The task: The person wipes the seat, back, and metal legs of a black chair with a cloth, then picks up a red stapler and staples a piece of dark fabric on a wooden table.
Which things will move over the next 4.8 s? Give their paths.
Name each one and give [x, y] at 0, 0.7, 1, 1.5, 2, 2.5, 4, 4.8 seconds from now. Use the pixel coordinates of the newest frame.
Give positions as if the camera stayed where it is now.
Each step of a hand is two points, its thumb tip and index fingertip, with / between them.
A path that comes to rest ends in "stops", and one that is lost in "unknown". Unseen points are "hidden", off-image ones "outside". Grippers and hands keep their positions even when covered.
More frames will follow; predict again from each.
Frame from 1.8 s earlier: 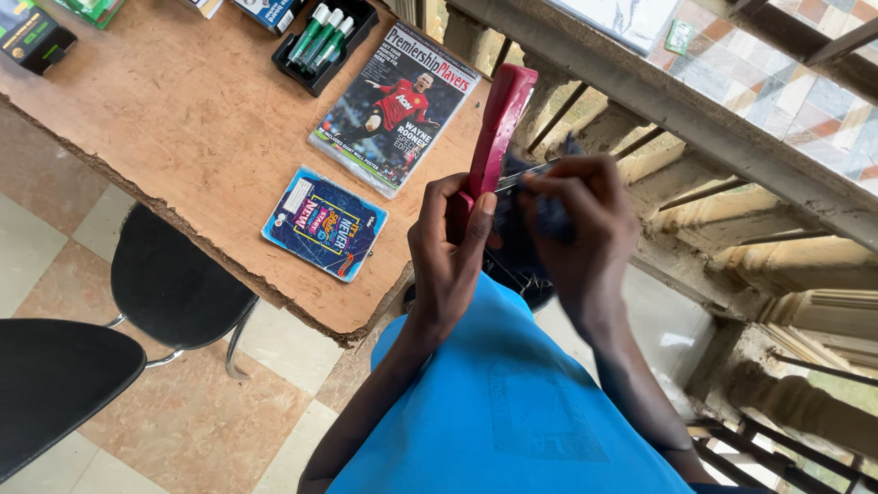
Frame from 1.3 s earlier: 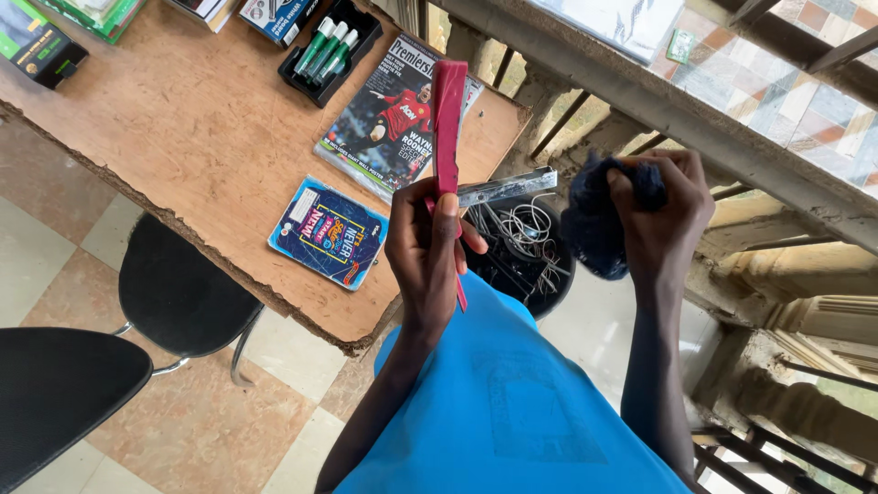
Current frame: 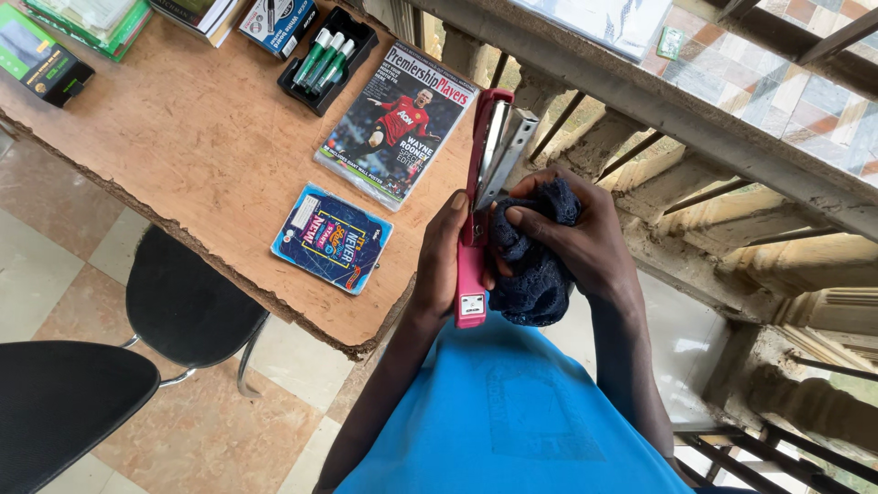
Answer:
red stapler: [477, 206] [485, 215] [490, 212] [491, 216] [487, 210] [451, 181] [449, 176] [478, 163]
dark blue cloth: [532, 258] [539, 257] [562, 238] [565, 241] [559, 254] [527, 327] [515, 336] [510, 322]
left hand: [454, 197]/[494, 212] [462, 200]/[500, 224] [466, 206]/[502, 230] [468, 206]/[508, 228] [466, 205]/[496, 226] [426, 185]/[467, 182] [419, 186]/[472, 181] [503, 230]/[492, 178]
right hand: [512, 217]/[518, 197] [514, 215]/[520, 199] [558, 190]/[560, 186] [576, 189]/[585, 153] [565, 226]/[578, 172] [522, 315]/[532, 294] [509, 308]/[491, 268] [509, 286]/[495, 257]

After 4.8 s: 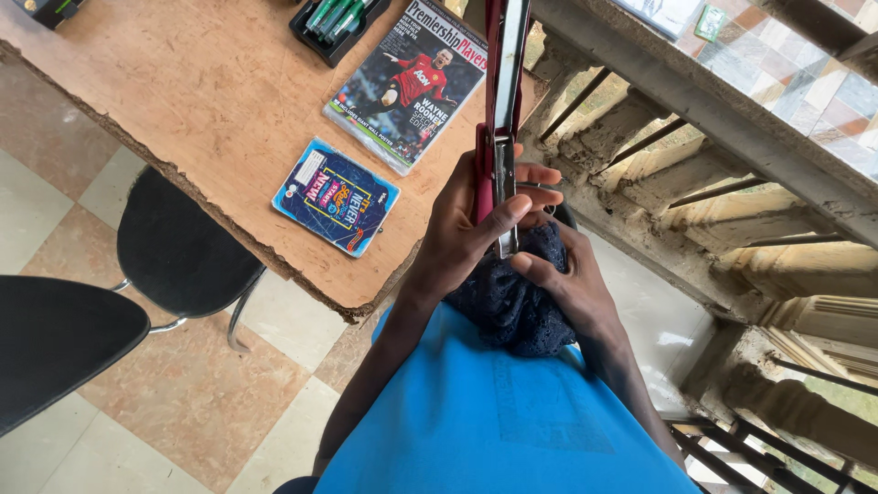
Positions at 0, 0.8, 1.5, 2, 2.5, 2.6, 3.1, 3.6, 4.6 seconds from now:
red stapler: [502, 126] [498, 126] [501, 120] [516, 115] [510, 127] [513, 131] [519, 132] [544, 149] [573, 169]
dark blue cloth: [519, 299] [515, 296] [548, 275] [550, 276] [578, 244] [592, 210] [545, 181] [606, 119] [642, 133]
left hand: [524, 201]/[516, 144] [511, 193]/[516, 147] [512, 194]/[514, 165] [523, 190]/[513, 164] [520, 186]/[514, 163] [516, 189]/[515, 163] [526, 230]/[515, 170] [532, 252]/[533, 185] [552, 268]/[558, 186]
right hand: [523, 262]/[508, 231] [504, 253]/[502, 236] [544, 242]/[548, 207] [546, 239]/[550, 205] [586, 201]/[594, 176] [617, 166]/[639, 152] [512, 162]/[547, 124] [588, 66]/[632, 24] [650, 87]/[665, 39]

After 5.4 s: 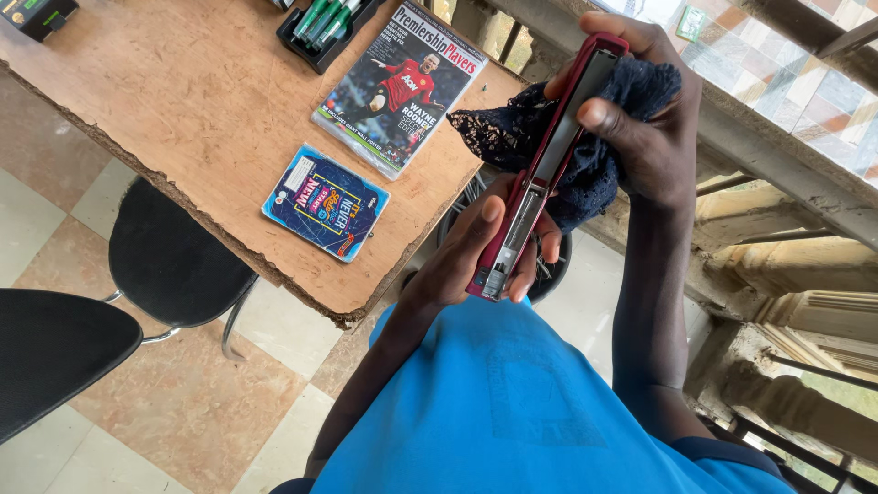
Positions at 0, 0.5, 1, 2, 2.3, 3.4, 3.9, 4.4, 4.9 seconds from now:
red stapler: [545, 172] [501, 134] [481, 122] [515, 135] [537, 135] [497, 183] [533, 238] [542, 254] [508, 248]
dark blue cloth: [583, 154] [564, 238] [513, 270] [516, 286] [509, 296] [524, 289] [572, 284] [586, 280] [568, 289]
left hand: [488, 204]/[549, 185] [471, 169]/[506, 164] [457, 161]/[487, 164] [485, 196]/[507, 160] [493, 204]/[507, 170] [477, 216]/[480, 164] [514, 239]/[512, 188] [519, 256]/[531, 207] [510, 252]/[523, 208]
right hand: [572, 121]/[588, 26] [538, 235]/[561, 187] [478, 274]/[507, 234] [496, 285]/[522, 248] [493, 280]/[496, 251] [552, 282]/[561, 254] [607, 272]/[618, 233] [612, 279]/[632, 235] [592, 298]/[627, 256]

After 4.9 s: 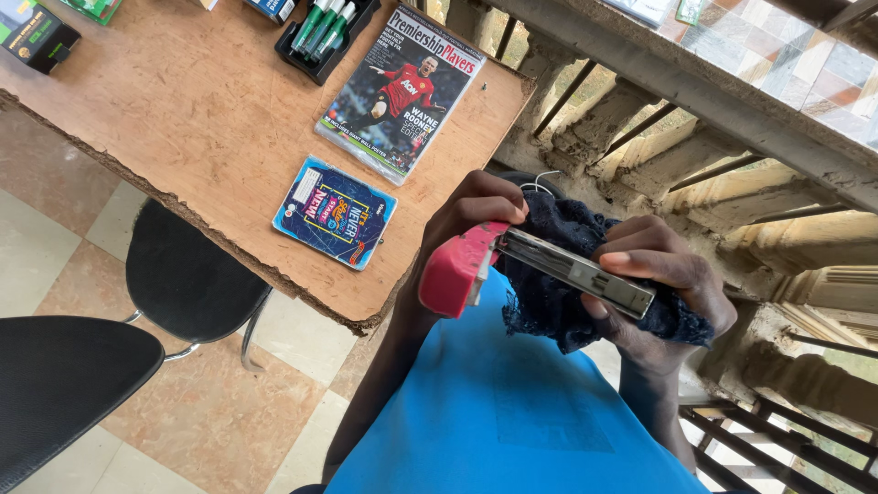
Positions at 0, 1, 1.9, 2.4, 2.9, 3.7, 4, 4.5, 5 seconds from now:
red stapler: [501, 254] [459, 189] [463, 181] [465, 181] [457, 179] [467, 178] [454, 169] [439, 154] [481, 142]
dark blue cloth: [562, 291] [578, 247] [541, 249] [529, 258] [520, 268] [555, 214] [532, 235] [513, 279] [511, 294]
left hand: [502, 258]/[514, 212] [436, 172]/[492, 176] [423, 153]/[501, 162] [430, 156]/[502, 162] [421, 156]/[494, 160] [434, 155]/[500, 166] [428, 144]/[480, 144] [468, 191]/[464, 124] [517, 200]/[496, 151]
right hand: [587, 298]/[619, 255] [581, 214]/[613, 132] [508, 231]/[494, 179] [494, 242]/[476, 181] [493, 258]/[466, 187] [537, 175]/[560, 90] [519, 204]/[518, 170] [486, 290]/[494, 225] [500, 279]/[497, 218]

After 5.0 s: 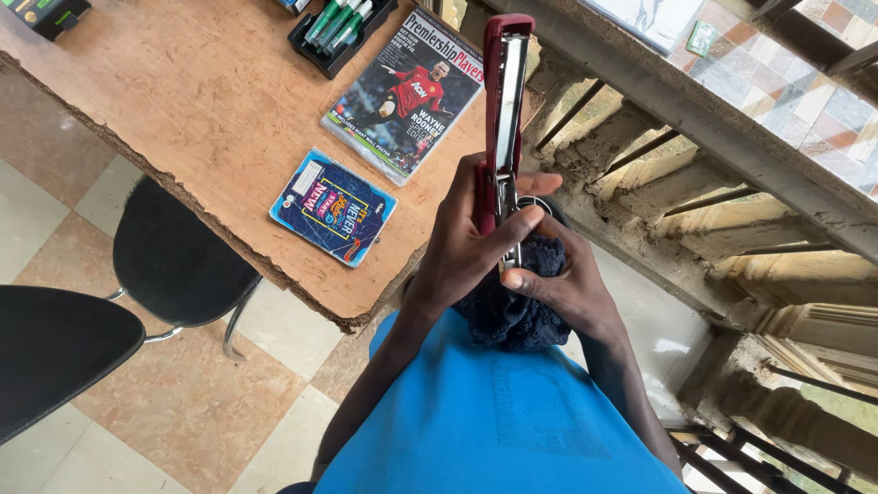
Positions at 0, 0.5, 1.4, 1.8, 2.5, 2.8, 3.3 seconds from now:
red stapler: [502, 151] [524, 147] [488, 145] [491, 143] [483, 142] [492, 158] [492, 211]
dark blue cloth: [519, 305] [514, 299] [516, 296] [514, 292] [559, 242] [584, 162] [536, 155]
left hand: [536, 212]/[518, 161] [540, 204]/[540, 165] [519, 190]/[511, 146] [521, 192]/[513, 148] [490, 170]/[504, 155] [507, 189]/[511, 172] [519, 238]/[519, 185]
right hand: [510, 289]/[509, 228] [506, 267]/[512, 222] [498, 265]/[505, 233] [498, 255]/[504, 223] [557, 203]/[567, 170] [618, 116]/[647, 104] [496, 194]/[556, 83]

